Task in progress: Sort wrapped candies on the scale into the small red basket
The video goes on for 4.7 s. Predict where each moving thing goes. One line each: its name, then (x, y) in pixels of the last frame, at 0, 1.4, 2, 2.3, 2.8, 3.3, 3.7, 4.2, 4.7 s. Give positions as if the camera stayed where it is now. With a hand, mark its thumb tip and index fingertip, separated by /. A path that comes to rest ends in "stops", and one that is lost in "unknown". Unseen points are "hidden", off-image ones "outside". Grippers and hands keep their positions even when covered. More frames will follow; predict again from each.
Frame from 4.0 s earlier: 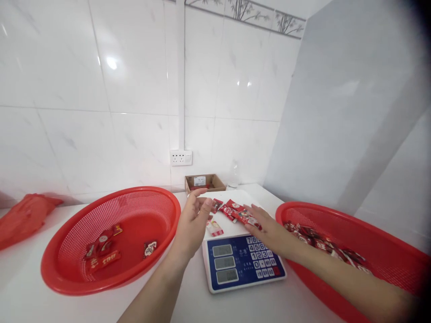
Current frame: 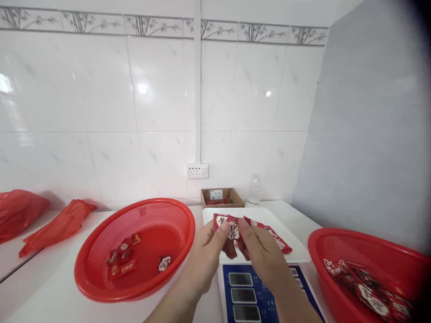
long pink and white candy packet: hidden (242, 233) (177, 249) stops
small dark red candy: (234, 222) (234, 222) (234, 222) (234, 222) (226, 213) hidden hidden hidden hidden
red candy with white round logo: (245, 229) (245, 229) (245, 229) (245, 229) (245, 229) (245, 229) (249, 233) (212, 207) (191, 213)
maroon Sweet Sugar candy packet: (230, 231) (399, 204) (401, 204) (402, 204) (404, 204) (402, 204) (396, 203) (404, 203) (405, 203)
left hand: (229, 220)/(235, 237) (228, 235)/(225, 239) (180, 217)/(175, 212) (227, 229)/(225, 214) (222, 219)/(226, 213) (184, 215)/(184, 210) (246, 237)/(254, 228) (209, 216)/(213, 209) (197, 217)/(193, 210)
right hand: (238, 217)/(244, 251) (423, 222)/(382, 206) unknown

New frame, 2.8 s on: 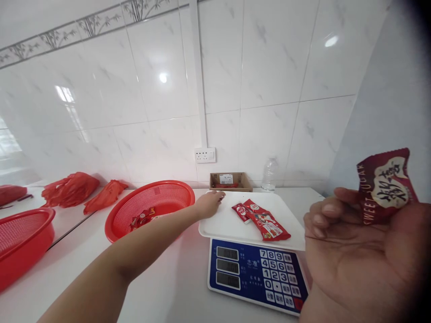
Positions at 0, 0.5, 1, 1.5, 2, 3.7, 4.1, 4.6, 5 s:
red candy with white round logo: (241, 212) (241, 212) (244, 215) (209, 189) (191, 193) hidden hidden hidden hidden
large red cartoon candy packet: (269, 225) (269, 225) (269, 225) (269, 225) (269, 225) (278, 228) (212, 195) (152, 222) (152, 222)
maroon Sweet Sugar candy packet: (387, 186) (384, 186) (383, 185) (383, 185) (384, 185) outside outside (232, 211) (193, 217)
left hand: (218, 200)/(224, 195) (183, 195)/(184, 190) (239, 219)/(250, 210) (204, 196)/(210, 191) (194, 197)/(193, 191) (278, 238)/(282, 227) (207, 197)/(213, 194) (202, 209)/(209, 197) (191, 204)/(194, 205)
right hand: outside/(361, 191) outside/(358, 191) (422, 200)/(358, 192) outside/(363, 191) outside/(369, 191) outside/(423, 221) outside (244, 212)/(246, 232) (229, 218)/(242, 240)

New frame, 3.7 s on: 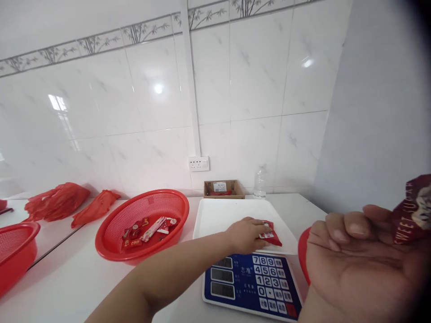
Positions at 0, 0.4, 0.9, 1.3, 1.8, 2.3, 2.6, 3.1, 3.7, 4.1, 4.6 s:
large red cartoon candy packet: (269, 234) (206, 204) (147, 234) stops
maroon Sweet Sugar candy packet: (416, 210) (421, 210) (223, 218) (187, 225) hidden hidden hidden hidden hidden hidden hidden
left hand: (270, 244)/(273, 232) (201, 205)/(208, 202) (196, 218)/(202, 205) (186, 213)/(188, 213) (177, 210)/(178, 202) (214, 243)/(219, 230) (220, 259)/(227, 241) unknown
right hand: outside/(372, 220) (420, 229)/(385, 222) (234, 218)/(237, 238) (221, 225)/(233, 246) (216, 223)/(220, 239) (268, 254)/(265, 262) unknown

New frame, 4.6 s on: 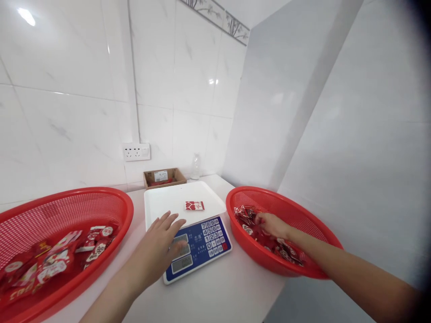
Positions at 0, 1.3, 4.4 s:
pink candy packet with heart: (260, 226) (168, 205) (170, 215)
left hand: (182, 239)/(185, 223) (160, 208)/(157, 201) (143, 206)/(142, 190)
right hand: (252, 219)/(252, 219) (193, 209)/(189, 198) (221, 208)/(217, 200)

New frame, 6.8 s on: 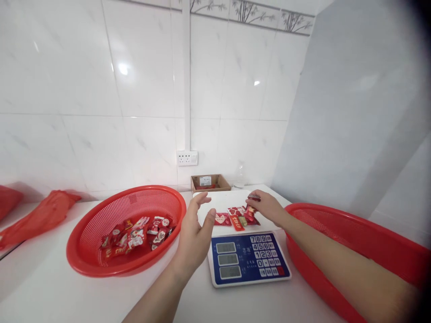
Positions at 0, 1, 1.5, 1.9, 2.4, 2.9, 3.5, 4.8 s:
pink candy packet with heart: (222, 219) (222, 219) (222, 219) (227, 219) (222, 211) (226, 207) stops
brown candy packet with checkered ends: (253, 203) (229, 232) (244, 233) (279, 216) (272, 216) (272, 216) (273, 216) (279, 216)
left hand: (212, 210)/(207, 194) (233, 222)/(233, 236) (237, 224)/(235, 242) (222, 220)/(223, 219) (219, 212)/(216, 207) (233, 222)/(233, 216) (246, 228)/(243, 215) (238, 213)/(239, 208)
right hand: (248, 200)/(249, 201) (232, 217)/(232, 237) (243, 223)/(236, 236) (291, 211)/(277, 220) (281, 210)/(268, 216) (281, 209)/(270, 216) (283, 210)/(270, 217) (288, 213)/(276, 219)

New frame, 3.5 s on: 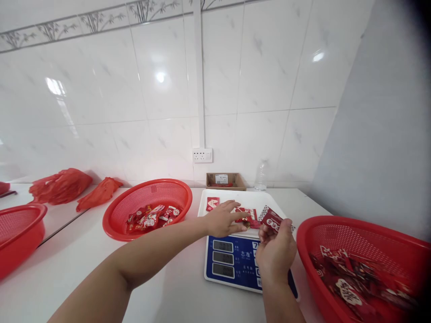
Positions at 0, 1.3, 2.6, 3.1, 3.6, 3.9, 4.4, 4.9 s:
red and white patterned candy: (247, 214) (241, 210) (234, 215) (219, 227) (215, 229) (213, 227) (218, 192) (225, 193)
brown candy packet with checkered ends: (273, 222) (281, 223) (234, 244) (220, 260) (215, 261) (220, 257) (268, 237) (268, 234)
left hand: (244, 230)/(247, 216) (243, 214)/(246, 210) (236, 216)/(234, 226) (219, 224)/(213, 239) (212, 226)/(208, 243) (219, 235)/(208, 244) (225, 197)/(215, 208) (228, 204)/(222, 200)
right hand: (286, 217)/(270, 223) (294, 221)/(277, 226) (232, 217)/(227, 219) (210, 229)/(208, 239) (207, 233)/(200, 238) (219, 224)/(209, 240) (288, 218)/(268, 221) (287, 217)/(268, 219)

